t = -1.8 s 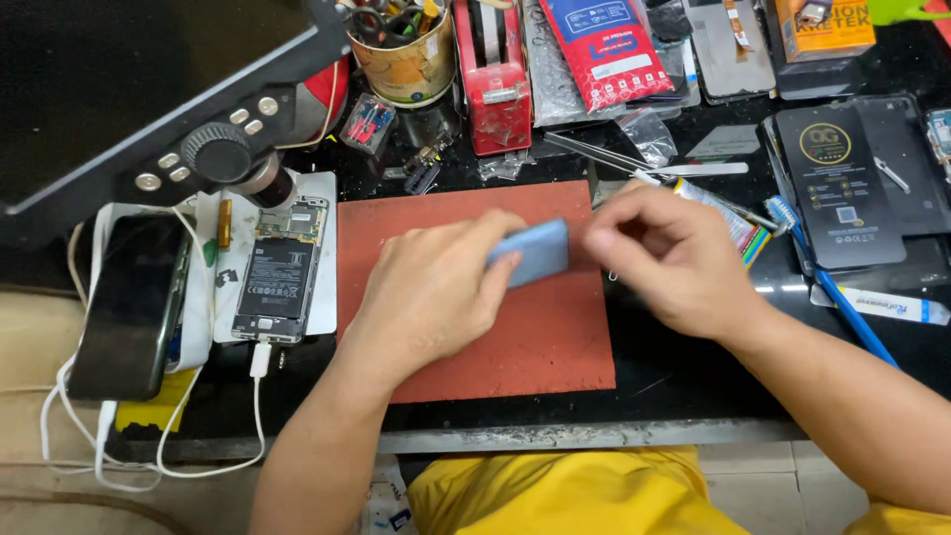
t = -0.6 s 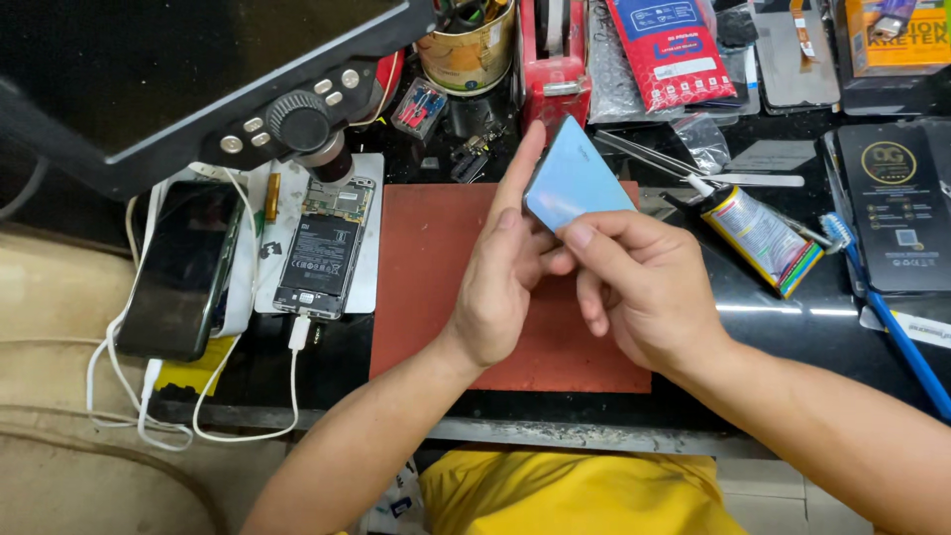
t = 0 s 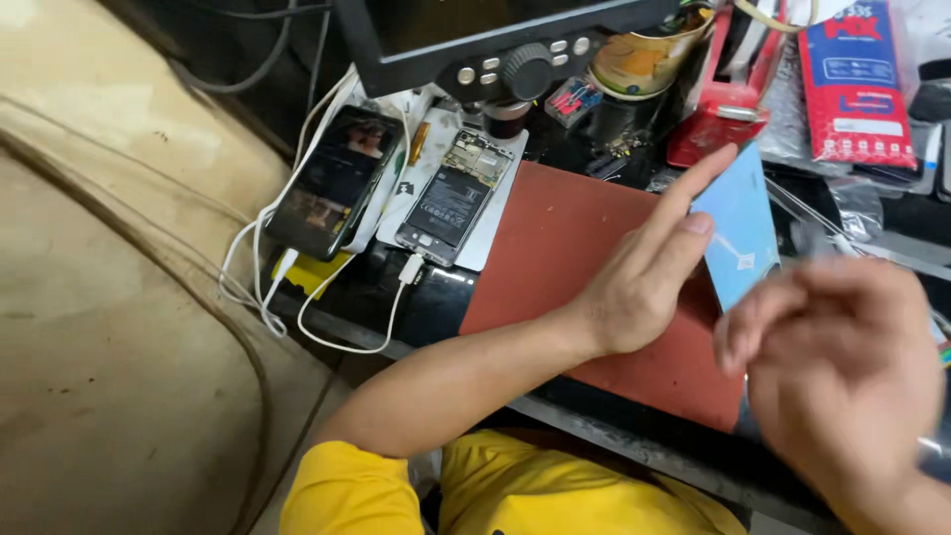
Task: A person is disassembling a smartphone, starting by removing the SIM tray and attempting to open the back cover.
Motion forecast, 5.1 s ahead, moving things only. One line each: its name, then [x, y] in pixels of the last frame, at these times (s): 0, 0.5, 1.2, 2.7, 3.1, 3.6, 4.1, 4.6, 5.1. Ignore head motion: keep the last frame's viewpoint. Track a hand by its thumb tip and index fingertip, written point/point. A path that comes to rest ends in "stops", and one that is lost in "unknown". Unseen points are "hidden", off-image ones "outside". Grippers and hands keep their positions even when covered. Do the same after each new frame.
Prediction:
light blue smartphone: [739, 230] [712, 251] [684, 251] [735, 234] [739, 233] stops
left hand: [697, 216]/[723, 148] [675, 230]/[694, 160] [649, 257]/[641, 180] [662, 211]/[666, 163] [662, 219]/[676, 164] [659, 234]/[677, 163] [653, 244]/[676, 164] [657, 256]/[681, 166] [663, 263]/[686, 164]
right hand: [792, 314]/[794, 292] [754, 324]/[773, 289] [664, 307]/[760, 192] [694, 257]/[684, 271] [695, 261]/[683, 274] [692, 265]/[677, 275] [693, 265]/[676, 275] [691, 265]/[675, 275] [688, 270]/[680, 282]

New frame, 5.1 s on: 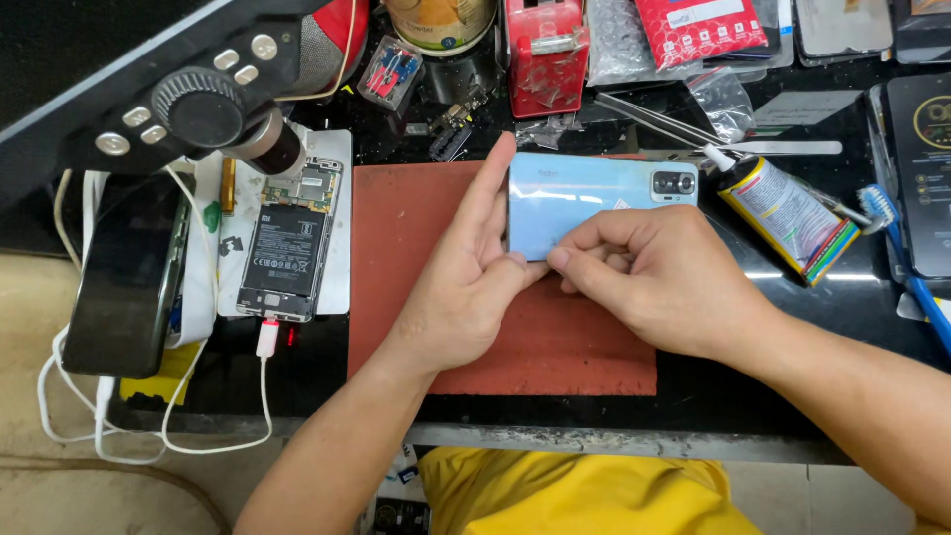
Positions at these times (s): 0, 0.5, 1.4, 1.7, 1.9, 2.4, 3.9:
light blue smartphone: [600, 204] [603, 204] [606, 203] [597, 201] [593, 198] [604, 205] [559, 206]
left hand: [523, 263]/[509, 140] [527, 260]/[511, 140] [535, 259]/[514, 139] [510, 249]/[487, 131] [498, 250]/[477, 131] [526, 270]/[481, 131] [528, 241]/[503, 171]
right hand: [555, 258]/[553, 272] [558, 262]/[571, 275] [561, 256]/[593, 275] [578, 265]/[614, 212] [592, 288]/[611, 121] [645, 260]/[633, 121] [577, 285]/[628, 134]

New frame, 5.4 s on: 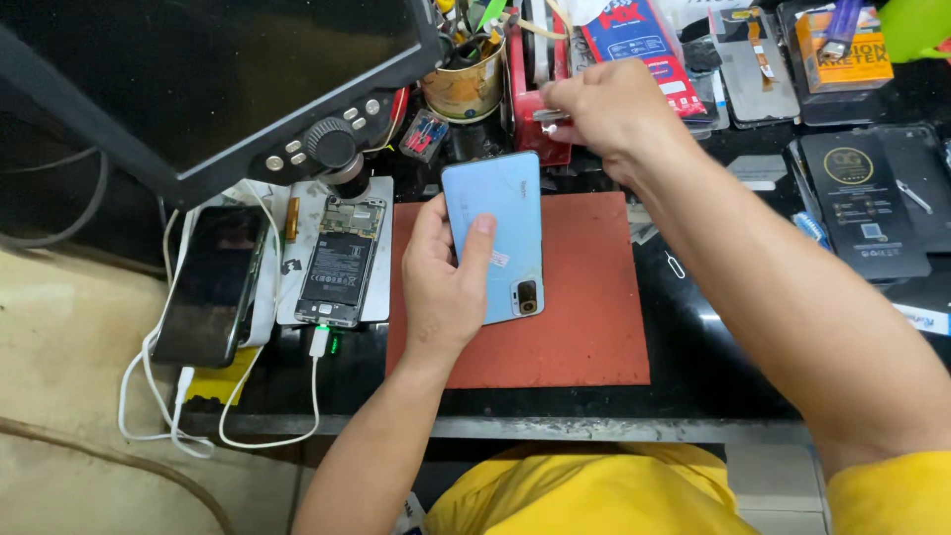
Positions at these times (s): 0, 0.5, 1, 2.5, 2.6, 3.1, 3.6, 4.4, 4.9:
light blue smartphone: [496, 238] [499, 239] [509, 244] [540, 245] [540, 246] [539, 249] [539, 249] [519, 243] [521, 223]
left hand: [485, 221]/[473, 197] [487, 218]/[470, 187] [497, 220]/[475, 175] [508, 203]/[519, 190] [508, 203]/[520, 192] [518, 200]/[522, 198] [523, 198]/[518, 199] [476, 242]/[478, 182] [477, 227]/[472, 186]
right hand: [541, 90]/[550, 108] [557, 149]/[563, 156] [600, 185]/[613, 196] [561, 204]/[594, 202] [560, 204]/[595, 202] [557, 203]/[592, 202] [556, 203]/[590, 203] [613, 232]/[616, 243] [596, 244]/[599, 256]

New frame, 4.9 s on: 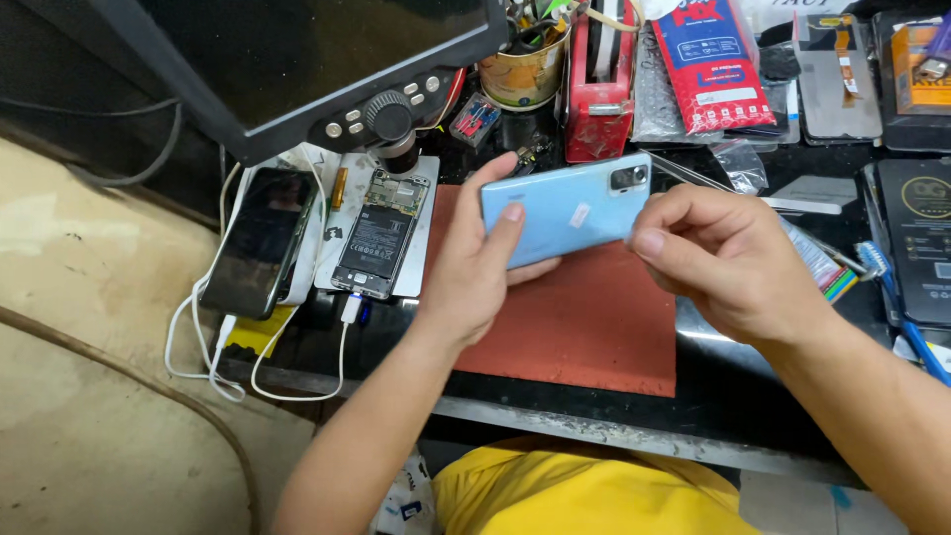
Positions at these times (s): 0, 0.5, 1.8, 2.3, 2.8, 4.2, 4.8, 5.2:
light blue smartphone: [566, 211] [583, 213] stops
left hand: [520, 209]/[520, 168] [512, 191]/[542, 170] [570, 184]/[582, 127] [566, 180]/[588, 140] [569, 177]/[591, 140] [559, 155]/[576, 145] stops
right hand: [642, 240]/[643, 253] [590, 247]/[594, 263] [632, 185]/[650, 189] [614, 169]/[632, 172] [612, 166]/[629, 164] [630, 156]/[649, 117] [628, 152]/[653, 125] [632, 152]/[659, 132]

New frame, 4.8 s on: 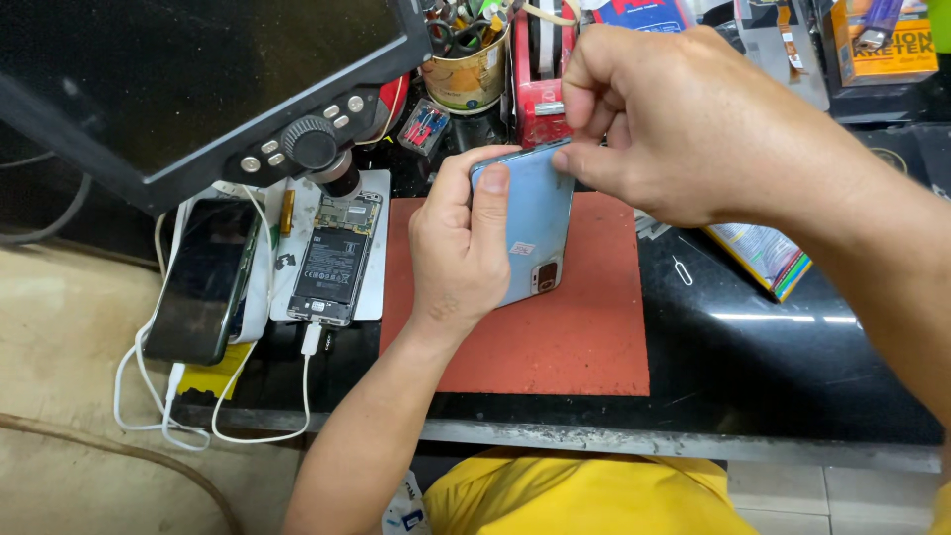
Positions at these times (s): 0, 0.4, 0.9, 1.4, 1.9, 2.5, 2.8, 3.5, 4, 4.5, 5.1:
light blue smartphone: [526, 223] [527, 226] [519, 223] [520, 224] [556, 217] [549, 217] [552, 232] [546, 243] [546, 242] [542, 243] [538, 240]
left hand: [493, 174]/[513, 158] [497, 176]/[513, 161] [487, 170]/[502, 156] [555, 176]/[507, 157] [507, 142]/[523, 136] [461, 163]/[481, 150] [513, 208]/[510, 183] [493, 215]/[491, 203] [504, 217]/[498, 192] [494, 220]/[492, 195] [481, 226]/[495, 189]
right hand: [567, 159]/[586, 130] [570, 159]/[594, 138] [611, 127]/[612, 156] [571, 189]/[554, 154] [589, 110]/[585, 134] [594, 254]/[583, 228] [589, 224]/[587, 211] [544, 68]/[560, 96] [539, 57]/[548, 72] [541, 98]/[557, 124] [548, 123]/[553, 135]

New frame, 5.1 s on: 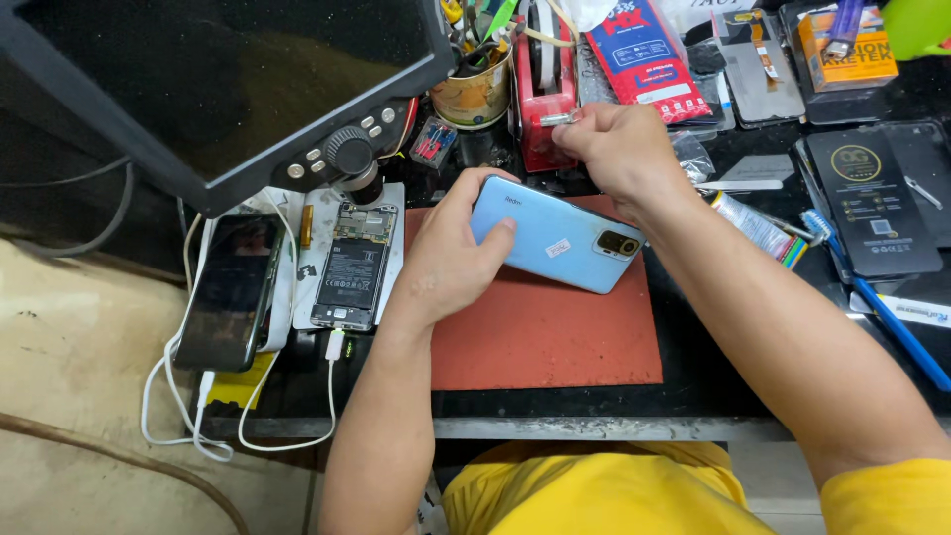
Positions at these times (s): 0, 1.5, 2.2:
left hand: [503, 225]/[514, 190] [489, 211]/[516, 179] [517, 198]/[513, 184]
right hand: [554, 132]/[559, 143] [540, 214]/[529, 181] [555, 211]/[551, 183]

